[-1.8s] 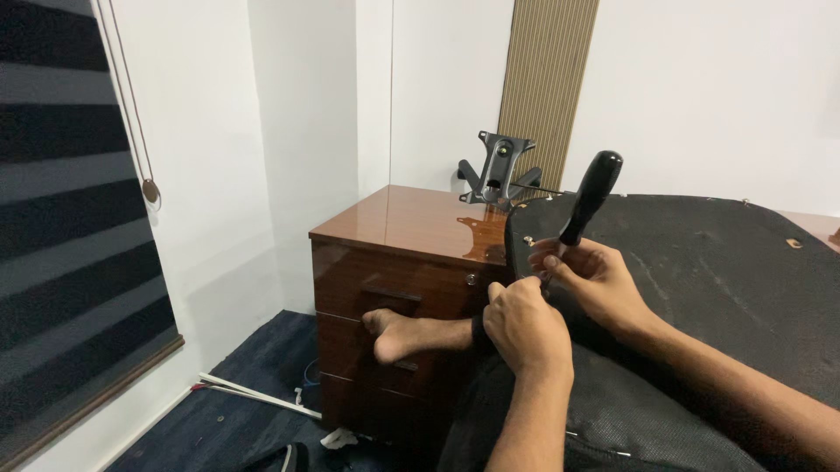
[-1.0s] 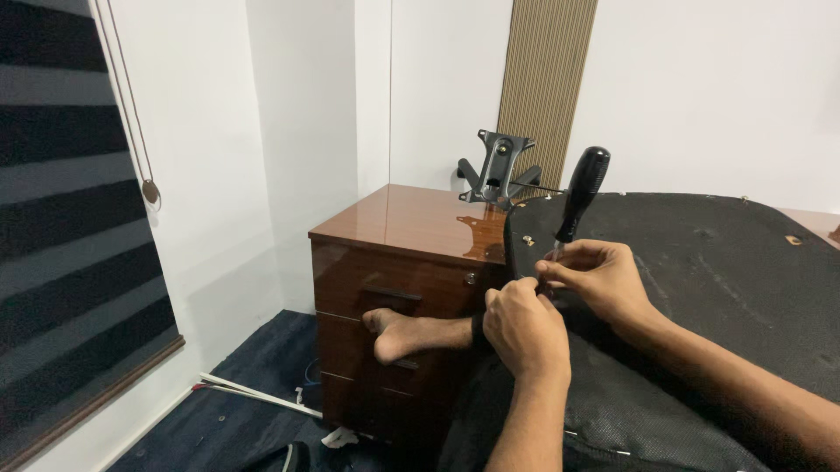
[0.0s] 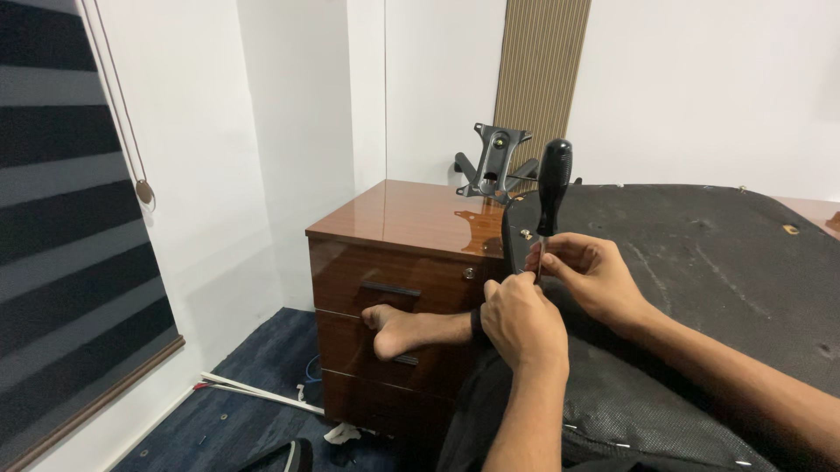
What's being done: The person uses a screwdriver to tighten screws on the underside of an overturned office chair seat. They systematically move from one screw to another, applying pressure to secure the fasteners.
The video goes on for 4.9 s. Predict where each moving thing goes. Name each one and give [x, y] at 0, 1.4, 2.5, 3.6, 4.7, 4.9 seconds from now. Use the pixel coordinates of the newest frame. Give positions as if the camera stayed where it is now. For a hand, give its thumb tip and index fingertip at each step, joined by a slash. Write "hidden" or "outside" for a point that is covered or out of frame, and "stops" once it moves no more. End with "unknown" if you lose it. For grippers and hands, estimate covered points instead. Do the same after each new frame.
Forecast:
black-handled screwdriver: [549, 210] [534, 220] [561, 177] [570, 169] [582, 188] [577, 174]
left hand: [533, 285]/[531, 289] [529, 285]/[527, 281] [585, 147]/[584, 190] [575, 185]/[565, 149] [621, 171]/[578, 176] [604, 158]/[588, 161]
right hand: [545, 259]/[534, 251] [539, 264]/[531, 257] [544, 280]/[539, 263] [548, 276]/[548, 254] [541, 291]/[541, 271] [538, 299]/[537, 280]

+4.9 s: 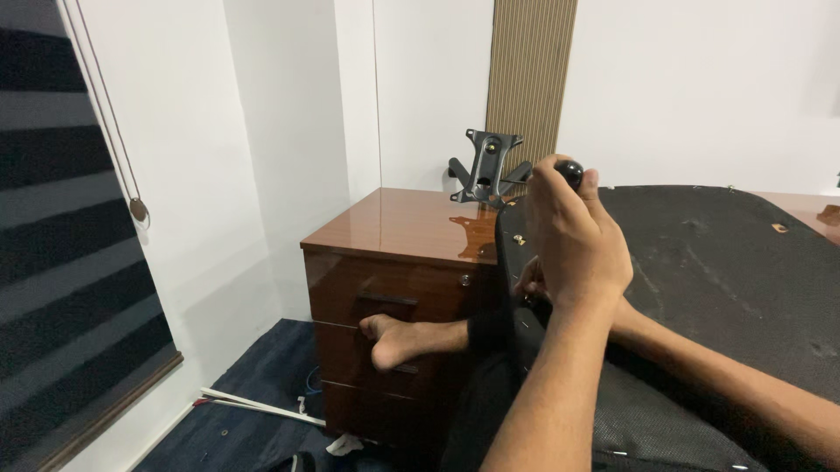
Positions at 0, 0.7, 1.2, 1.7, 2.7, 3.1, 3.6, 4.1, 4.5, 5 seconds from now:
black-handled screwdriver: [566, 181] [631, 205] [549, 166] [555, 166] [582, 166] [570, 167] [569, 202] [552, 242] [593, 182] [569, 171]
left hand: [590, 166]/[574, 168] [609, 166]/[636, 227] [563, 147]/[567, 159] [568, 149]/[566, 158] [563, 137]/[583, 157] [585, 145]/[590, 169] [575, 157]/[580, 187] [608, 138]/[597, 156] [608, 163]/[617, 214] [598, 136]/[601, 184]
right hand: [533, 306]/[531, 286] [536, 304]/[534, 288] [533, 297]/[534, 280] [530, 289]/[536, 270] [537, 289]/[535, 280] [536, 291]/[534, 284] [535, 290]/[531, 286] [532, 283]/[530, 284] [538, 289]/[535, 282] [536, 300]/[535, 282]

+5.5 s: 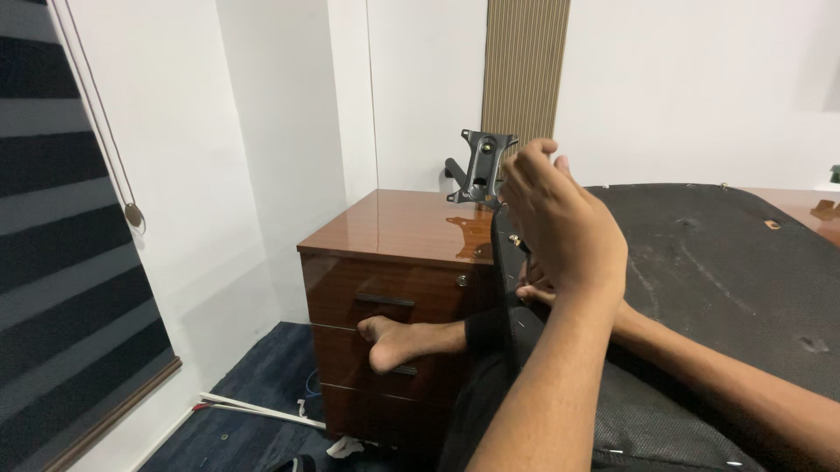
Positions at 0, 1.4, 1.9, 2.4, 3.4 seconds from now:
black-handled screwdriver: [525, 246] [535, 164] [567, 172] [561, 168] [545, 179]
left hand: [558, 151]/[550, 149] [549, 129]/[554, 165] [597, 137]/[589, 173] [585, 148]/[565, 152] [569, 163]/[568, 203]
right hand: [529, 305]/[528, 295] [528, 289]/[529, 277] [522, 300]/[527, 287] [528, 294]/[531, 283] [526, 289]/[528, 276]

